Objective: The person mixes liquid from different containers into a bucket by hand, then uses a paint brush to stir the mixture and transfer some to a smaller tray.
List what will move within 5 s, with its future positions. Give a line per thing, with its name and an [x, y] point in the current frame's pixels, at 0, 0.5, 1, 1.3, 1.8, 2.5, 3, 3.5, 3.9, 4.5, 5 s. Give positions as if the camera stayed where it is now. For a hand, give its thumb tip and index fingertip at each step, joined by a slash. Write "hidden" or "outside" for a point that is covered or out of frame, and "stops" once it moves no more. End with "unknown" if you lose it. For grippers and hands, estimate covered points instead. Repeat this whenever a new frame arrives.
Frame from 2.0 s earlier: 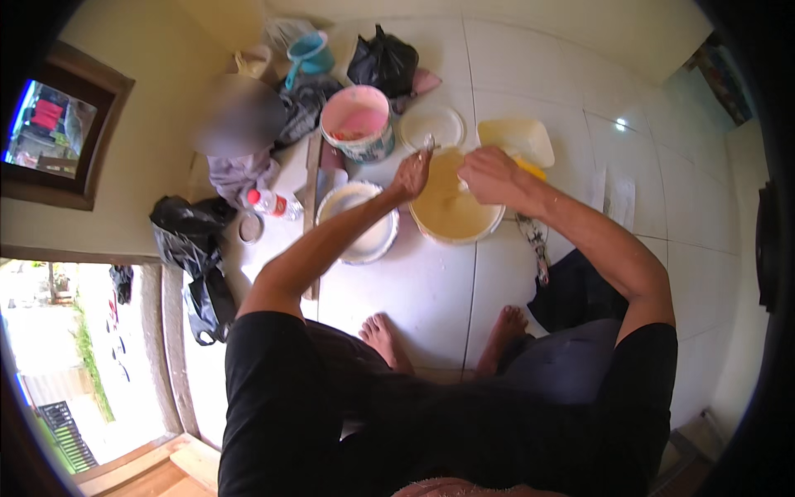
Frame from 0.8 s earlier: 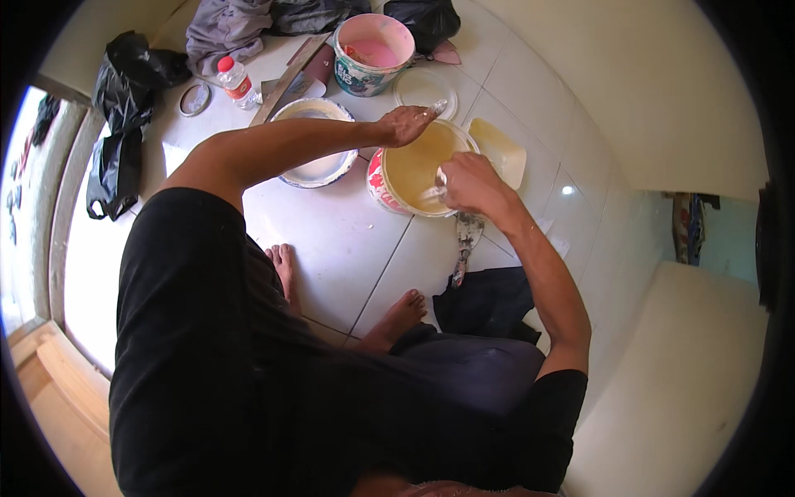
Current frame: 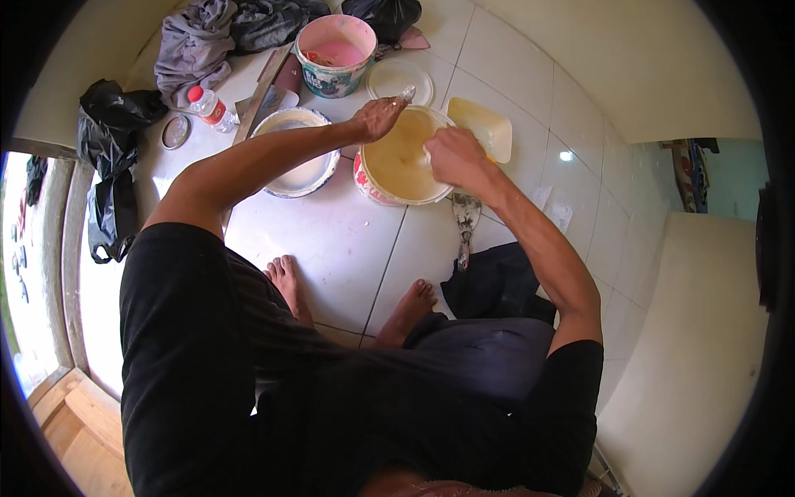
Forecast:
paint-coated stirring stick: [426, 149] [422, 150] [417, 170] [417, 164] [423, 160] [417, 176] [434, 154] [414, 161] [426, 146] [416, 152] [422, 172]

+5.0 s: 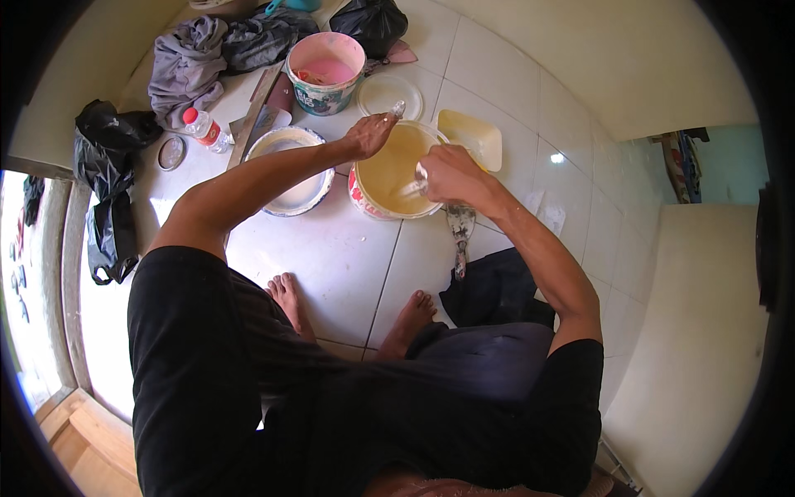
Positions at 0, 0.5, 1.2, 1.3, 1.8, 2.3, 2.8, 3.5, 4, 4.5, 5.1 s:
paint-coated stirring stick: [417, 185] [422, 178] [418, 166] [424, 168] [423, 157] [415, 175] [420, 177] [416, 180] [416, 167] [427, 161] [414, 160]
left hand: [393, 120]/[396, 117] [398, 120]/[398, 120] [396, 118]/[396, 119] [395, 119]/[396, 121] [396, 117]/[397, 119] [390, 121]/[394, 117] [393, 114]/[401, 116] [394, 103]/[398, 114] [392, 106]/[396, 118] [388, 104]/[394, 112] [385, 104]/[394, 116]

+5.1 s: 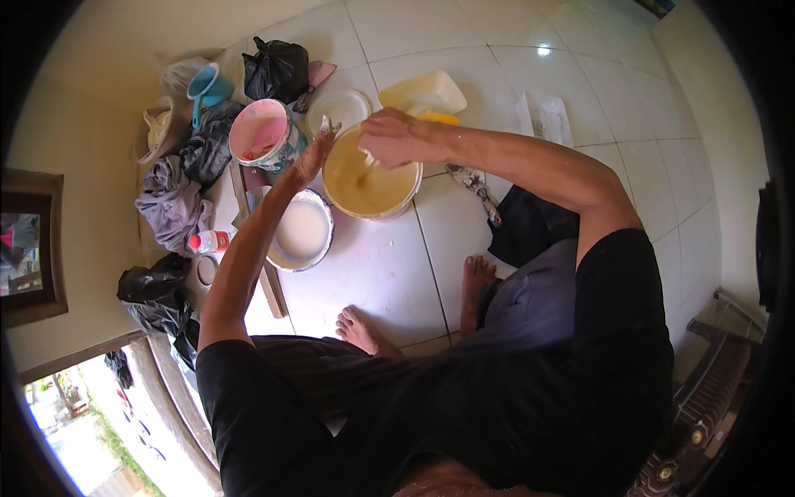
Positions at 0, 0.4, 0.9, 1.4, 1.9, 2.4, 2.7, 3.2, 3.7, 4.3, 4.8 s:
paint-coated stirring stick: [370, 159] [376, 165] [366, 158] [370, 178] [387, 171] [375, 153] [374, 153] [368, 175] [382, 179] [387, 182] [384, 159]

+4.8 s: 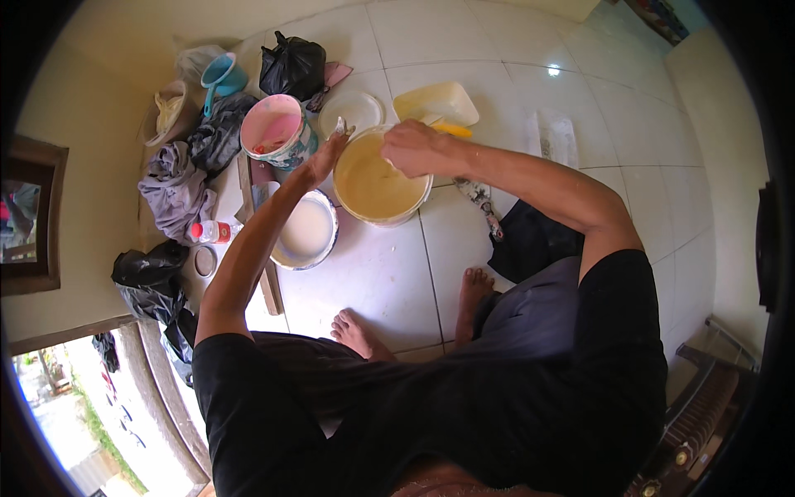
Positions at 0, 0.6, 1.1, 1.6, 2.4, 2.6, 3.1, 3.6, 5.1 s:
paint-coated stirring stick: [393, 165] [383, 153] [388, 176] [373, 180] [384, 188] [386, 189] [381, 161] [382, 174] [379, 164]
right hand: [407, 162]/[402, 158] [405, 158]/[402, 154] [411, 173]/[407, 168] [392, 173]/[391, 170] [397, 168]/[394, 165] [402, 173]/[396, 170] [393, 161]/[389, 157] [396, 176]/[393, 164] [398, 163]/[393, 158]

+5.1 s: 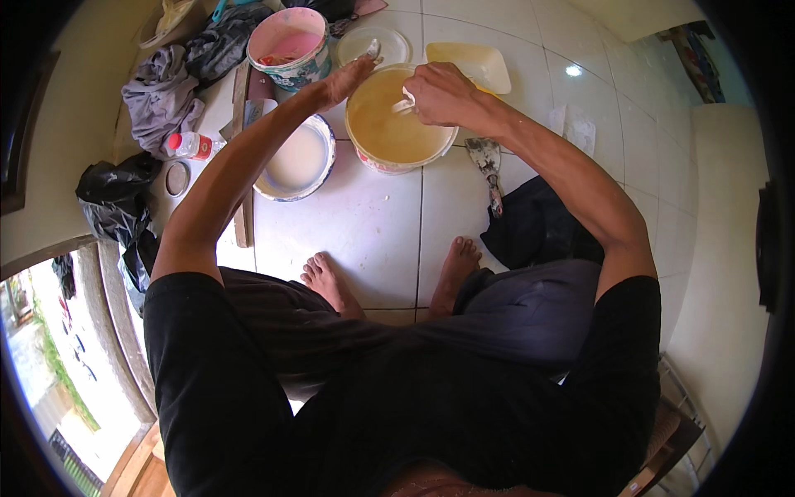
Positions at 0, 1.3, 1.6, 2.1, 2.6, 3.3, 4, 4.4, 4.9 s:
paint-coated stirring stick: [405, 104] [405, 120] [405, 107] [407, 130] [426, 125] [422, 105] [432, 136] [421, 121] [419, 135]
left hand: [370, 55]/[382, 68] [368, 56]/[379, 65] [368, 55]/[378, 65] [369, 57]/[380, 66] [386, 55]/[396, 63] unknown
right hand: [426, 109]/[421, 102] [430, 118]/[425, 113] [420, 109]/[425, 102] [428, 124]/[425, 119] [439, 128]/[438, 118] [435, 109]/[432, 97] [441, 137]/[438, 128] [427, 122]/[432, 111] [435, 126]/[431, 119]

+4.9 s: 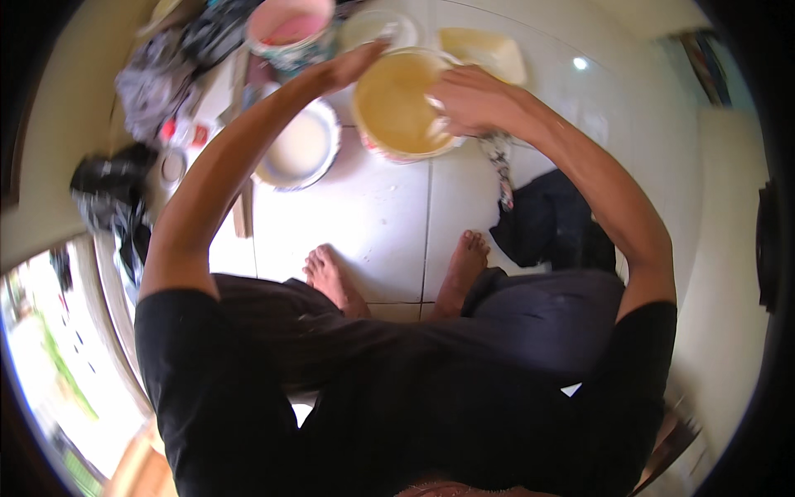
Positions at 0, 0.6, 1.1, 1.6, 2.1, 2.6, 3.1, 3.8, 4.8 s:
paint-coated stirring stick: [439, 124] [437, 122] [434, 89] [433, 95] [431, 114] [438, 116] [432, 86] [422, 114] [432, 106]
right hand: [456, 116]/[452, 108] [453, 115]/[451, 107] [459, 104]/[462, 96] [457, 101]/[455, 93] [454, 113]/[447, 104] [455, 115]/[454, 109] [455, 104]/[451, 96] [440, 115]/[439, 106] [452, 110]/[450, 101]

